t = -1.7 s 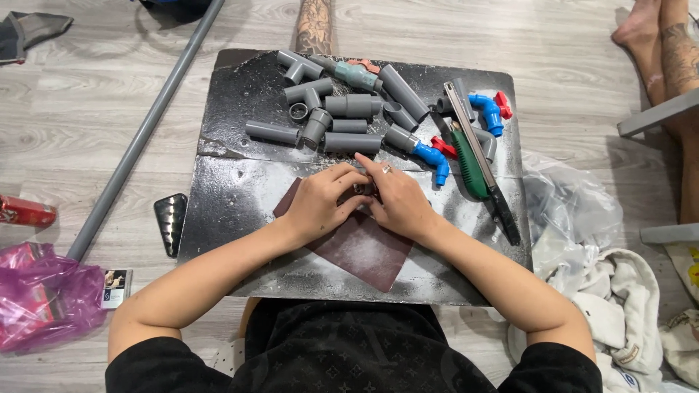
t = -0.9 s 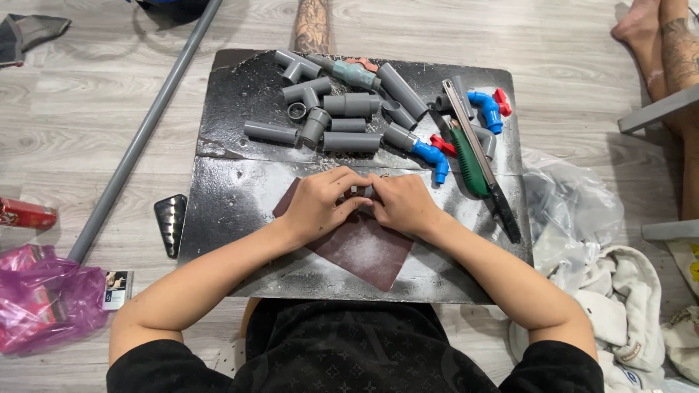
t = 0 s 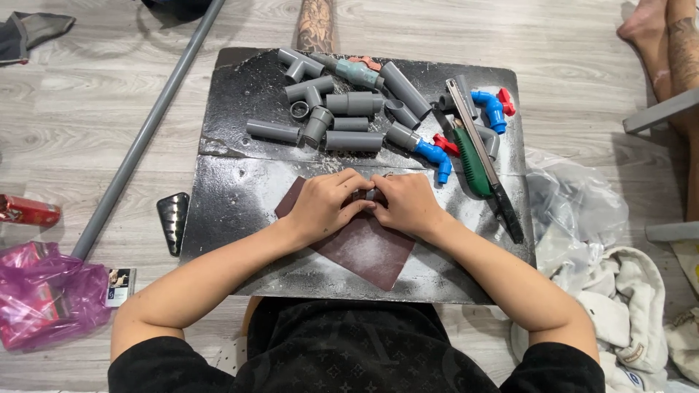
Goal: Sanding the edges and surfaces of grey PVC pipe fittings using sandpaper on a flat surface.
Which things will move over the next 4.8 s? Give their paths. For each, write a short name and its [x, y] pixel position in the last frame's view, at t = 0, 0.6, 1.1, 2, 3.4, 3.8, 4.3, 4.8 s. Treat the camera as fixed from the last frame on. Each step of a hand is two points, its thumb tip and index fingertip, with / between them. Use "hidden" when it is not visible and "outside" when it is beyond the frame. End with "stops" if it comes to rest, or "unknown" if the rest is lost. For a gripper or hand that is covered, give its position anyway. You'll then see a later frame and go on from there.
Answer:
small grey PVC ring: [368, 194] [366, 194] [363, 192] [351, 177] [356, 176] [356, 180] [358, 179] [353, 177]
small folded piece of maroon sandpaper: hidden hidden hidden [368, 187] [376, 173] [374, 175] [378, 167] [373, 176]
left hand: [370, 201]/[369, 187] [369, 199]/[366, 187] [365, 195]/[365, 181] [354, 181]/[356, 164] [368, 191]/[357, 179] [365, 191]/[360, 175] [365, 188]/[360, 168] [359, 183]/[359, 161]
right hand: [372, 203]/[378, 191] [375, 202]/[374, 190] [375, 202]/[363, 181] [371, 199]/[372, 184] [372, 179]/[354, 163] [369, 185]/[351, 169] [378, 175]/[361, 154] [365, 190]/[357, 172]

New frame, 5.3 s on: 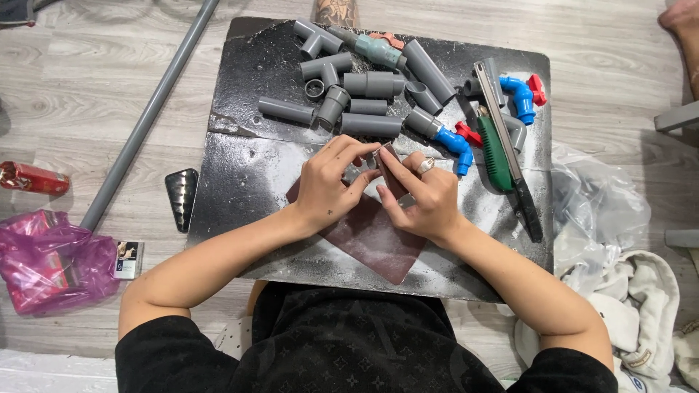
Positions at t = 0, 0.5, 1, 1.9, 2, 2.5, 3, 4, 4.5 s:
small grey PVC ring: [374, 159] [373, 168] [375, 169] [375, 173] [372, 163] [375, 174] [373, 163] [374, 172] [374, 174]
left hand: [379, 165]/[379, 143] [382, 172]/[379, 152] [382, 173]/[377, 158] [382, 178]/[376, 163] [379, 170]/[375, 153] [379, 179]/[376, 167] [379, 171]/[375, 155] [374, 177]/[375, 164] [377, 180]/[372, 166]

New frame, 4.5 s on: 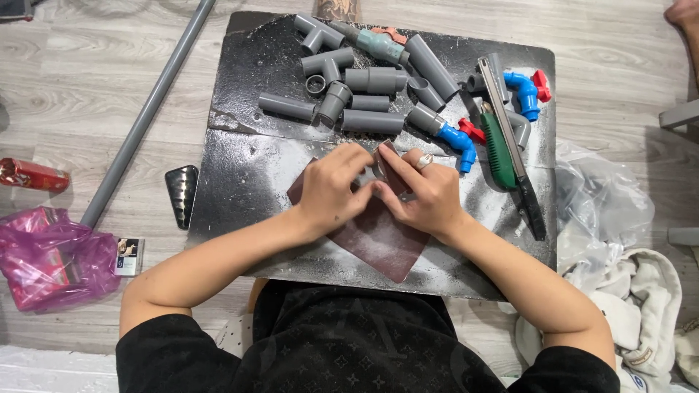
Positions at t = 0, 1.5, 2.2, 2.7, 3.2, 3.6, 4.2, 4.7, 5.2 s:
small grey PVC ring: [376, 171] [371, 148] [372, 165] [371, 164] [371, 161] [372, 165] [370, 161] [377, 178] [375, 174]
small folded piece of maroon sandpaper: [393, 169] [397, 152] [388, 162] [387, 162] [390, 164] [390, 167] [386, 166] [388, 166] [389, 171]
left hand: [379, 178]/[374, 163] [375, 158]/[367, 122] [373, 175]/[369, 137] [373, 174]/[371, 136] [372, 167]/[369, 127] [374, 173]/[371, 133] [375, 165]/[365, 126] [381, 184]/[372, 140] [387, 184]/[373, 142]
right hand: [379, 179]/[380, 147] [389, 162]/[404, 153] [380, 176]/[379, 153] [382, 179]/[380, 151] [381, 181]/[381, 152] [378, 186]/[381, 153] stops

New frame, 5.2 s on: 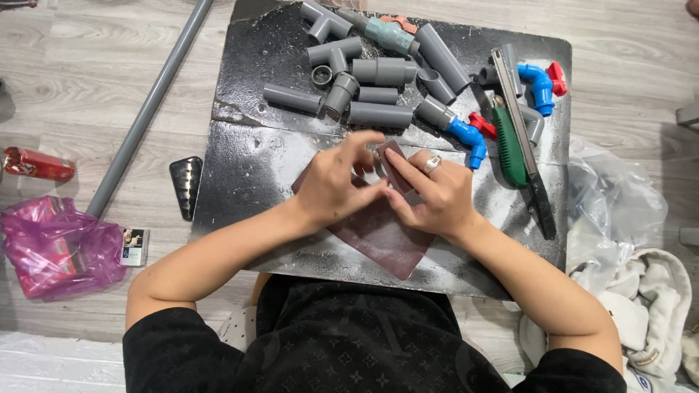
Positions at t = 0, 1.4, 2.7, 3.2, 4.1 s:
left hand: [393, 180]/[380, 137] [391, 183]/[384, 135] [391, 179]/[384, 127] [381, 175]/[382, 120] [377, 171]/[374, 121]

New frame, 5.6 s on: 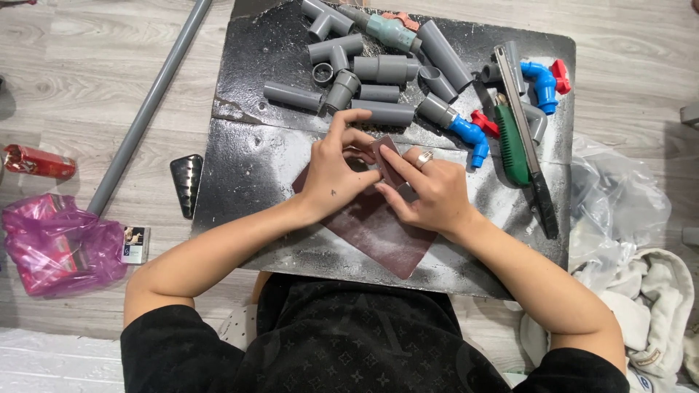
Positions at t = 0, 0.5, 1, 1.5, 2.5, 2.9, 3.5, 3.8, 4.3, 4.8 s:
left hand: [385, 167]/[368, 115] [383, 175]/[373, 119] [380, 181]/[376, 117] [379, 165]/[366, 107] [379, 163]/[365, 106] [384, 178]/[375, 119] [374, 170]/[374, 114] [377, 169]/[375, 114] [382, 163]/[366, 107] [387, 178]/[376, 121]

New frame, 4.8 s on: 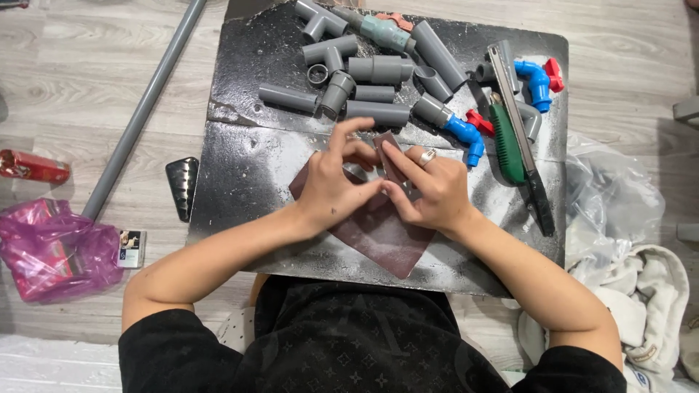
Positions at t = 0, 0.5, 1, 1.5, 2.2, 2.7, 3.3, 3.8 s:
left hand: [383, 179]/[371, 122] [383, 166]/[371, 113] [378, 172]/[374, 114] [376, 174]/[375, 120] [374, 171]/[369, 113] [370, 179]/[381, 132] stops

